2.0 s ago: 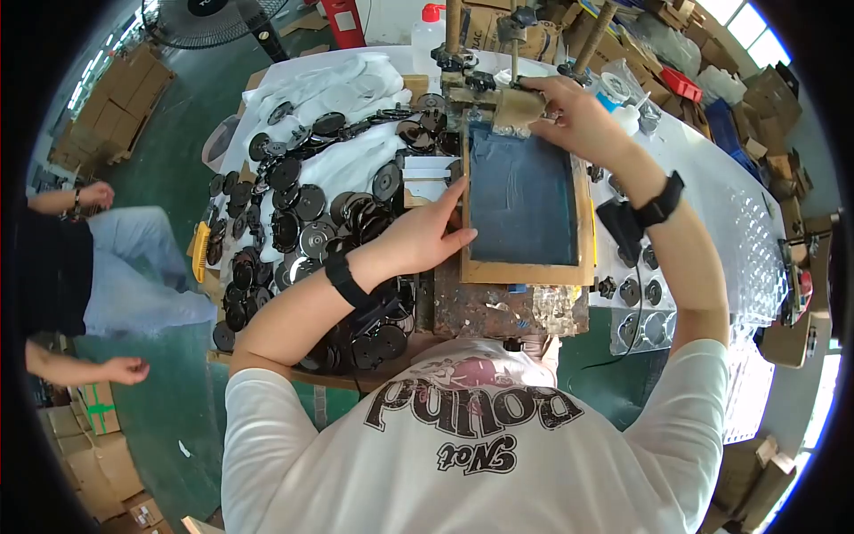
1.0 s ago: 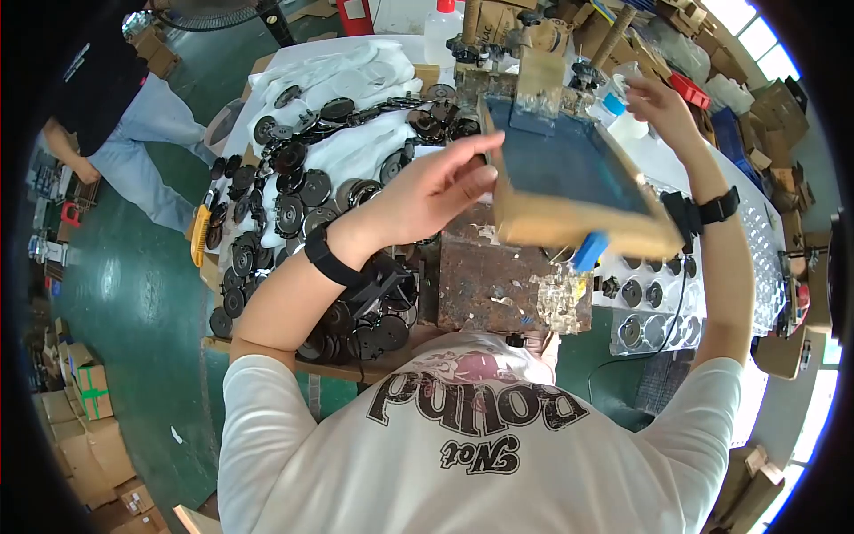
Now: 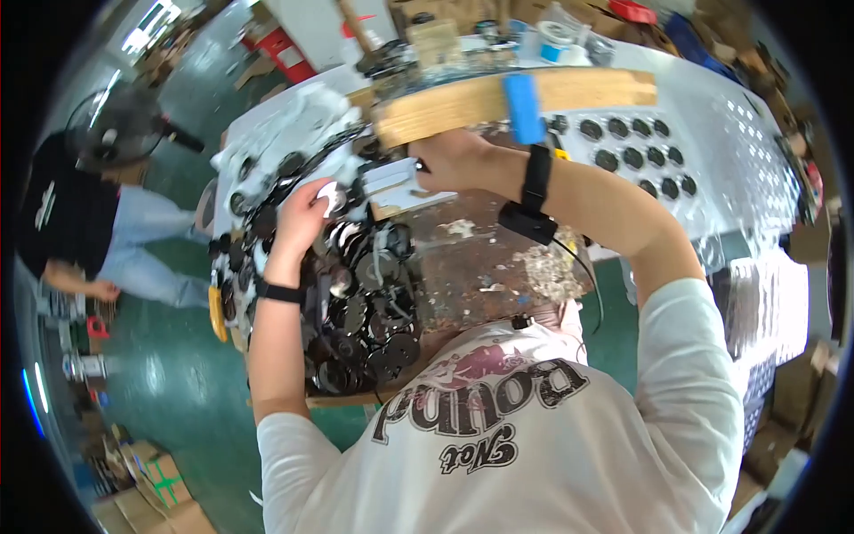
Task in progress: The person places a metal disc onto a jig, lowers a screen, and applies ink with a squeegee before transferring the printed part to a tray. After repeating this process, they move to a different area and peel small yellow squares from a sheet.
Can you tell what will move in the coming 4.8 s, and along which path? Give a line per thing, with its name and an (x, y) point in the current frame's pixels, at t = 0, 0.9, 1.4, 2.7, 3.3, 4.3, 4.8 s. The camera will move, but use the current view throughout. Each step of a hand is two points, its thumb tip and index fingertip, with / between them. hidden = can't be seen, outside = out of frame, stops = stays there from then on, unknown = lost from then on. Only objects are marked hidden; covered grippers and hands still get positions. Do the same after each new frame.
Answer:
wooden screen printing frame: (507, 96) (507, 96) (507, 96) (507, 96) (507, 96) (492, 161) (483, 175)
wooden squeegee: (435, 45) (435, 45) (435, 45) (435, 45) (435, 45) (435, 45) (445, 134)
dark metal disc: (426, 166) (686, 220) stops
dark metal disc: (331, 200) (352, 195) (422, 165) (427, 173) (425, 174) (420, 172) (418, 171)
left hand: (326, 200)/(330, 183) (354, 190)/(355, 165) (418, 155)/(422, 138) (426, 181)/(434, 156) (421, 182)/(433, 156) (416, 187)/(424, 166) (439, 230)/(413, 189)
right hand: (421, 178)/(420, 160) (682, 213)/(683, 200) (655, 183)/(654, 169) (642, 183)/(640, 169) (646, 189)/(644, 175) (574, 74)/(568, 62) (465, 140)/(455, 125)

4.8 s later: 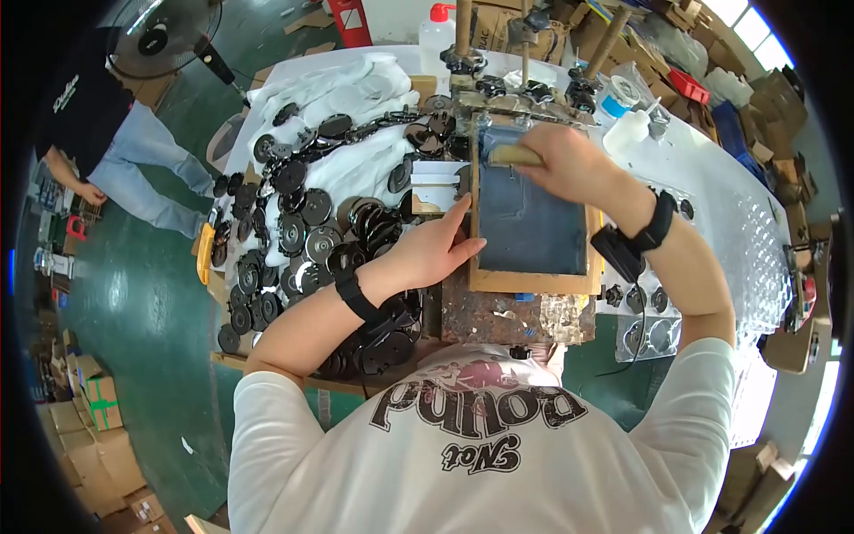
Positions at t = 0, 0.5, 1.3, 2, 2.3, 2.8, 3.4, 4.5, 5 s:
wooden screen printing frame: (534, 207) (536, 208) (604, 151) (604, 151) (604, 151) (604, 151) (604, 151) (600, 159) (536, 209)
wooden squeegee: (514, 156) (521, 147) (530, 69) (530, 69) (530, 69) (530, 69) (530, 69) (530, 69) (529, 120)
dark metal disc: (464, 178) (464, 178) (464, 178) (517, 180) (628, 221) (698, 300) hidden hidden hidden
dark metal disc: hidden hidden (409, 170) (379, 167) (376, 168) (391, 178) (469, 177) stops
left hand: (479, 246)/(462, 196) (482, 245)/(465, 196) (416, 174)/(416, 143) (377, 167)/(381, 145) (392, 168)/(396, 142) (403, 171)/(407, 156) (471, 176)/(479, 159) (491, 148)/(494, 124) (479, 238)/(472, 194)
right hand: (532, 169)/(527, 151) (537, 168)/(528, 144) (536, 190)/(532, 170) (518, 189)/(518, 175) (623, 230)/(625, 215) (700, 291)/(704, 284) (674, 236)/(674, 226) (679, 192)/(678, 183) (544, 122)/(542, 96)

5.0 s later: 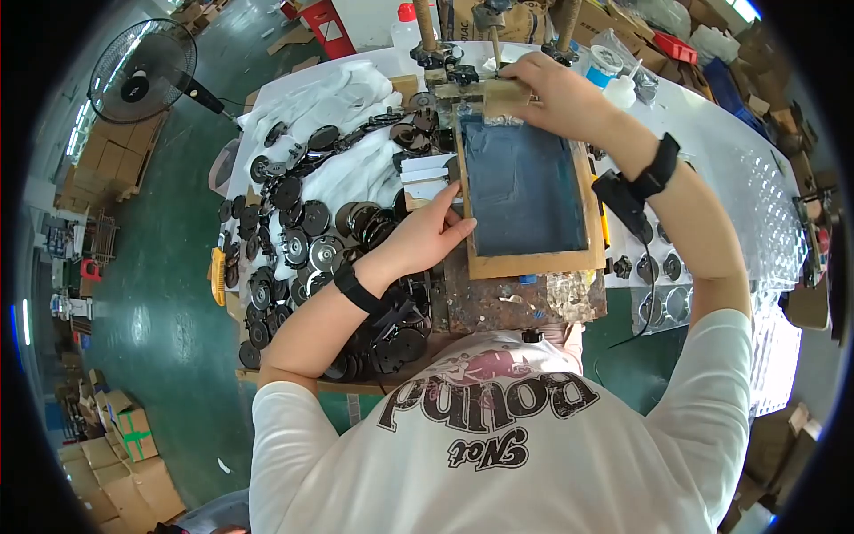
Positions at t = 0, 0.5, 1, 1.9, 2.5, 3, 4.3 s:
wooden screen printing frame: (527, 190) (523, 187) (528, 186) (573, 116) stops
wooden squeegee: (506, 101) (499, 185) (507, 106) (499, 50) stops
dark metal disc: (454, 168) (454, 168) (454, 168) (463, 169) (489, 162) (520, 240) (558, 237)
left hand: (472, 226)/(461, 184) (472, 227)/(458, 185) (473, 223)/(459, 181) (448, 198)/(446, 156) (440, 191)/(438, 160) (493, 234)/(503, 216) (392, 231)/(401, 198)
right hand: (518, 101)/(513, 76) (517, 201)/(504, 175) (522, 103)/(511, 76) (453, 183)/(449, 156) (483, 180)/(481, 165) (536, 214)/(522, 206) (568, 212)/(558, 205)

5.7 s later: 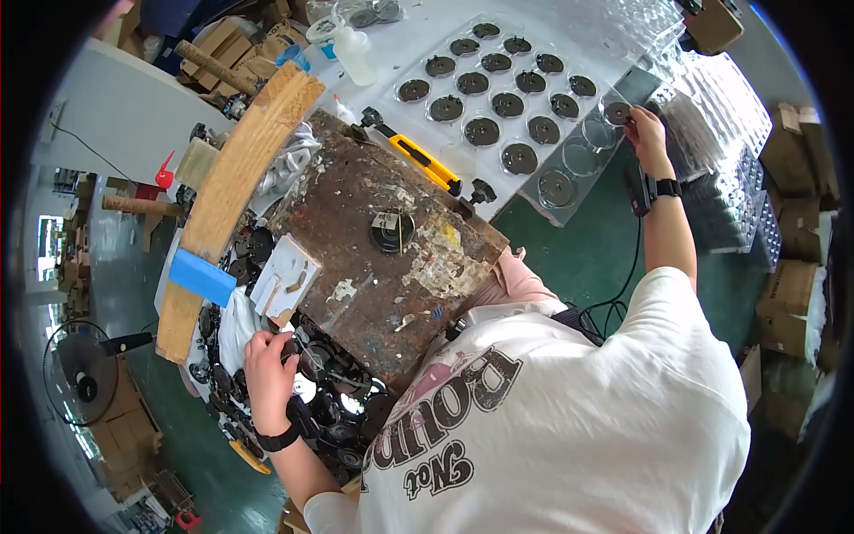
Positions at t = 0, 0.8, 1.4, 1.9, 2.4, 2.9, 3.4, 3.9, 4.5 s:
dark metal disc: (287, 348) (269, 332) (268, 341) (267, 354) (266, 366) hidden hidden hidden hidden
left hand: (294, 361)/(287, 337) (281, 357)/(282, 349) (282, 361)/(282, 360) unknown
right hand: (631, 106)/(628, 102) (637, 115)/(646, 107) (580, 85)/(581, 72) unknown

